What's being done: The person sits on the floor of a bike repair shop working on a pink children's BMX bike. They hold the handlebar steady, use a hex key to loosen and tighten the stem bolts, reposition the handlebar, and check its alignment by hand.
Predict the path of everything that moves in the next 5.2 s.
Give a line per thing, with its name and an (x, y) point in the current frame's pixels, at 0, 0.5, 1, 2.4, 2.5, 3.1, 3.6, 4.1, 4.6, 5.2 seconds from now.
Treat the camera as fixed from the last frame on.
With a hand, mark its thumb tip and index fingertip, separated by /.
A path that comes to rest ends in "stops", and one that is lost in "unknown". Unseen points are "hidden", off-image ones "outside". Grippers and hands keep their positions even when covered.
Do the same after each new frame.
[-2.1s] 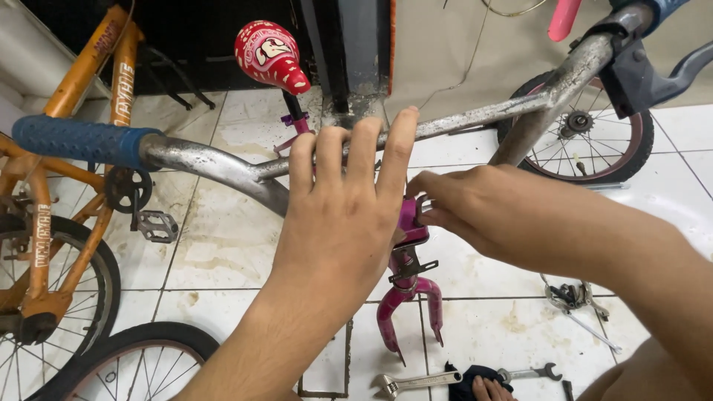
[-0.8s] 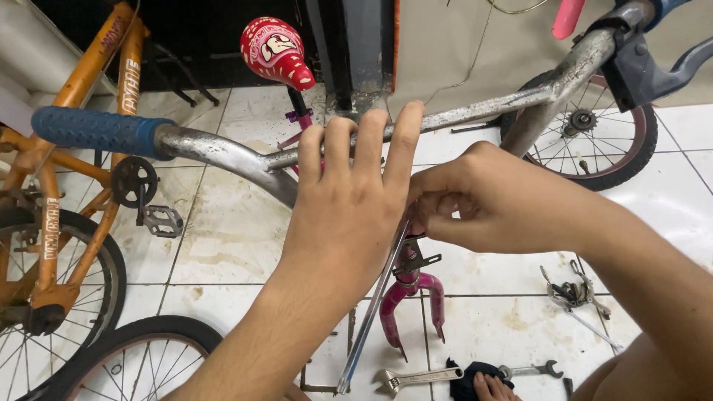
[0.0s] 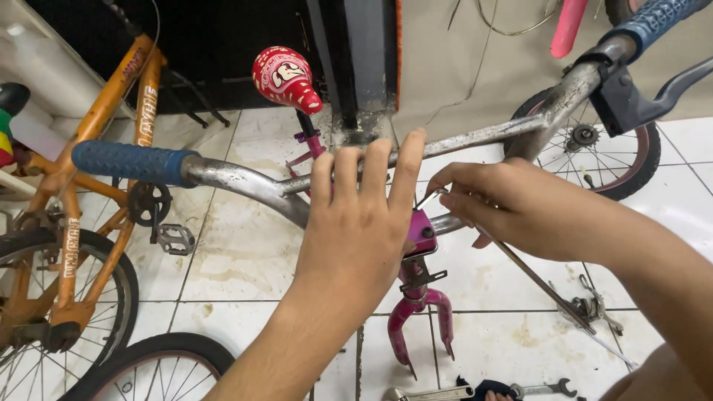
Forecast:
long silver hex key: (515, 258) (436, 207) (470, 206) (489, 251) (490, 311) (377, 302) (377, 304) (455, 256) (434, 226) (573, 195)
left hand: (387, 216)/(411, 130) (384, 178)/(404, 130) (385, 210)/(410, 131) (389, 202)/(414, 124) (389, 204)/(415, 125) (395, 200)/(414, 127) (386, 196)/(414, 128) (406, 216)/(415, 127) (393, 211)/(412, 132) (385, 200)/(411, 132)
right hand: (452, 207)/(435, 202) (454, 205)/(447, 205) (442, 216)/(442, 220) (478, 280)/(481, 266) (463, 267)/(460, 276) (447, 236)/(442, 230) (438, 241)/(421, 232) (438, 221)/(434, 221) (443, 220)/(435, 223) (436, 227)/(419, 219)

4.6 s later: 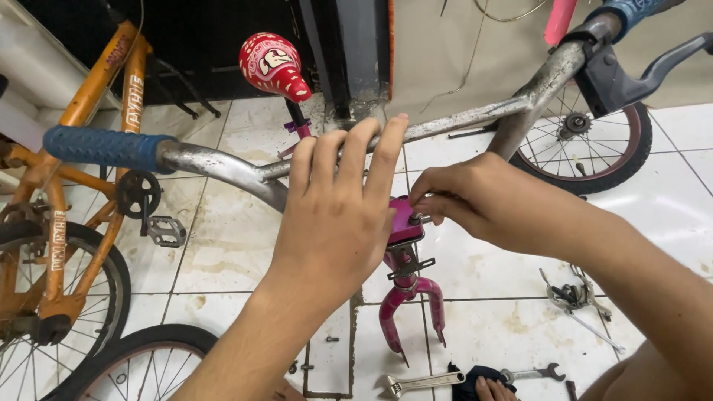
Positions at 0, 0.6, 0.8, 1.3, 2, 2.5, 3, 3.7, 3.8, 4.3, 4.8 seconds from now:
long silver hex key: (421, 216) (559, 182) (560, 185) (429, 222) (494, 307) (363, 307) (386, 271) (458, 210) (447, 204) (580, 197) (449, 212)
left hand: (379, 200)/(395, 119) (371, 189)/(394, 119) (366, 191)/(395, 116) (371, 195)/(393, 115) (369, 191)/(398, 109) (391, 193)/(400, 112) (377, 178)/(402, 112) (362, 180)/(394, 111) stops
right hand: (430, 209)/(423, 212) (423, 216)/(406, 209) (420, 219)/(403, 212) (430, 236)/(414, 211) (445, 248)/(456, 271) (434, 251)/(412, 242) (429, 209)/(416, 204) (439, 225)/(438, 234) (435, 221)/(427, 219) (428, 223)/(420, 224) (452, 245)/(446, 213)

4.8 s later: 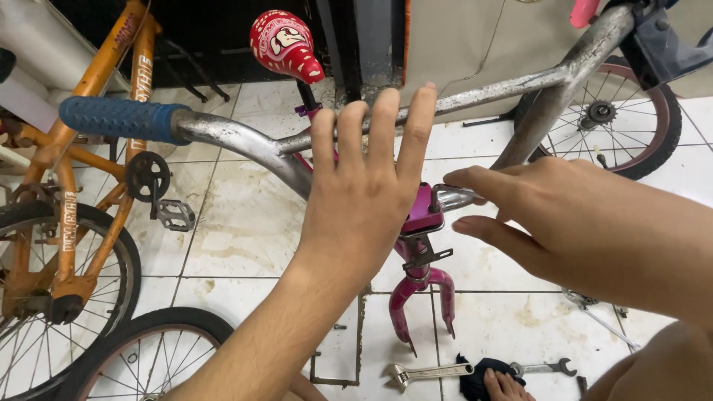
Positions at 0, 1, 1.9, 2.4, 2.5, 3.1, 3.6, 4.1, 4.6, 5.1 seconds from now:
long silver hex key: (468, 192) (372, 278) (464, 226) (437, 198) (438, 197) (460, 195) (371, 290) (408, 251) (569, 234) (434, 196)
left hand: (375, 159)/(419, 83) (393, 152)/(415, 82) (386, 164)/(418, 84) (381, 161)/(419, 84) (383, 163)/(417, 84) (380, 164)/(420, 86) (393, 157)/(419, 85) (410, 154)/(421, 86) (384, 157)/(423, 84) (380, 164)/(421, 88)
right hand: (471, 225)/(465, 193) (453, 217)/(436, 210) (451, 170)/(436, 173) (453, 192)/(450, 198) (451, 192)/(441, 197) (475, 251)/(465, 183) (465, 227)/(445, 227) (457, 197)/(443, 190) (468, 178)/(449, 160) (450, 191)/(446, 195)

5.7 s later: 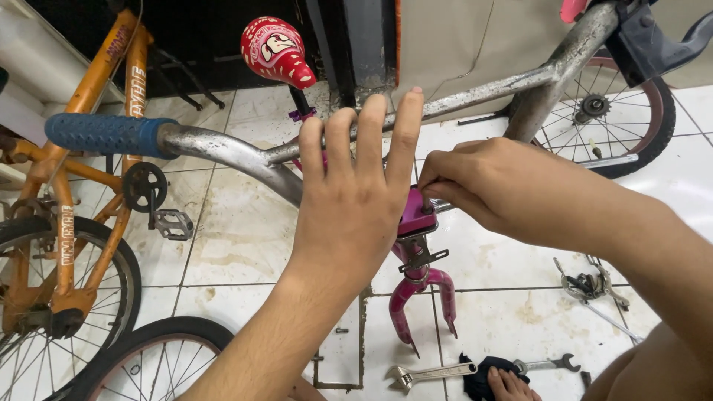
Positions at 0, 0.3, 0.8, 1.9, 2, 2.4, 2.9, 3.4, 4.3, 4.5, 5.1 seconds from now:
long silver hex key: (596, 164) (430, 203) (387, 287) (411, 228) (419, 224) (426, 201) (595, 167) (473, 195) (401, 285) (430, 222) (433, 191)
left hand: (372, 165)/(406, 86) (370, 164)/(406, 89) (406, 176)/(406, 88) (394, 160)/(406, 88) (378, 167)/(404, 88) (370, 167)/(402, 90) (374, 170)/(406, 90) (369, 166)/(408, 91) (386, 167)/(406, 89) (386, 166)/(407, 89) (374, 162)/(408, 89)
right hand: (439, 196)/(438, 197) (446, 199)/(443, 207) (472, 244)/(417, 214) (452, 201)/(416, 189) (434, 182)/(427, 178) (440, 196)/(431, 196) (439, 202)/(430, 204) (467, 225)/(473, 182) (440, 209)/(418, 201) (444, 189)/(428, 191) (451, 193)/(439, 199)

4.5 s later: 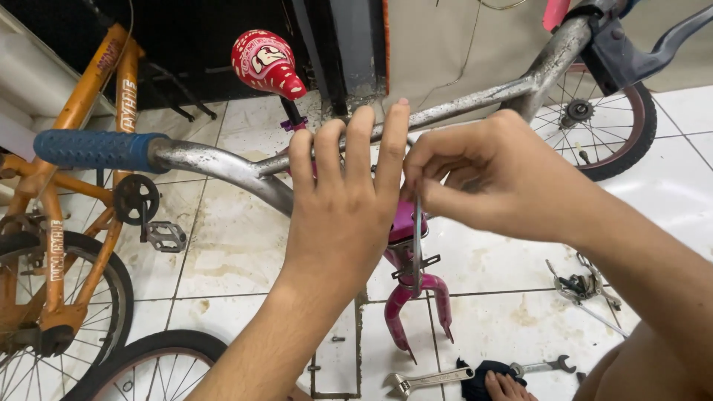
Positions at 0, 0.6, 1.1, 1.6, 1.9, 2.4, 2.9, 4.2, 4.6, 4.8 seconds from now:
long silver hex key: (418, 228) (422, 198) (460, 193) (466, 198) (475, 199) (518, 214) (469, 151) (468, 141) stops
silver BMX handlebar with blue grips: (416, 120) (417, 119) (419, 122) (418, 123) (424, 125) (425, 120) (429, 128) (405, 127) stops
left hand: (375, 174)/(392, 100) (364, 170)/(393, 100) (369, 175)/(395, 103) (365, 181)/(394, 106) (363, 169)/(406, 102) (363, 174)/(411, 96) (393, 197)/(409, 108) (416, 250)/(409, 192) (380, 269)/(404, 200) (341, 263)/(396, 189)
right hand: (431, 196)/(415, 199) (439, 199)/(429, 205) (435, 206)/(422, 202) (435, 210)/(420, 211) (435, 209)/(425, 205) (526, 257)/(569, 234) (565, 120)/(476, 164) (491, 118)/(504, 177) (488, 124)/(500, 175) (485, 124)/(501, 178)

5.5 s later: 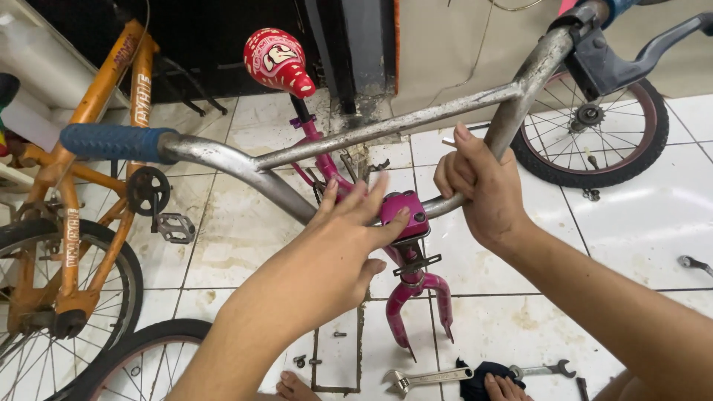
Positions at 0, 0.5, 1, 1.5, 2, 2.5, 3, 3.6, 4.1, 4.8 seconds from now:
long silver hex key: (450, 144) (449, 149) (468, 133) (468, 134) (464, 138) (443, 158) (516, 212) (603, 217) (576, 176) (575, 190)
left hand: (372, 269)/(402, 224) (400, 250)/(399, 244) (400, 237)/(396, 227) (398, 232)/(396, 195) (398, 235)/(401, 197) (401, 237)/(406, 199) (407, 239)/(401, 203) (396, 238)/(397, 201) (399, 237)/(398, 214) (400, 235)/(394, 232)
right hand: (462, 130)/(487, 178) (458, 142)/(482, 184) (454, 145)/(476, 188) (454, 139)/(473, 188) (458, 138)/(477, 189) (451, 144)/(470, 189) (467, 233)/(456, 203) (431, 226)/(429, 224) (428, 206)/(414, 203) (422, 211)/(412, 209)

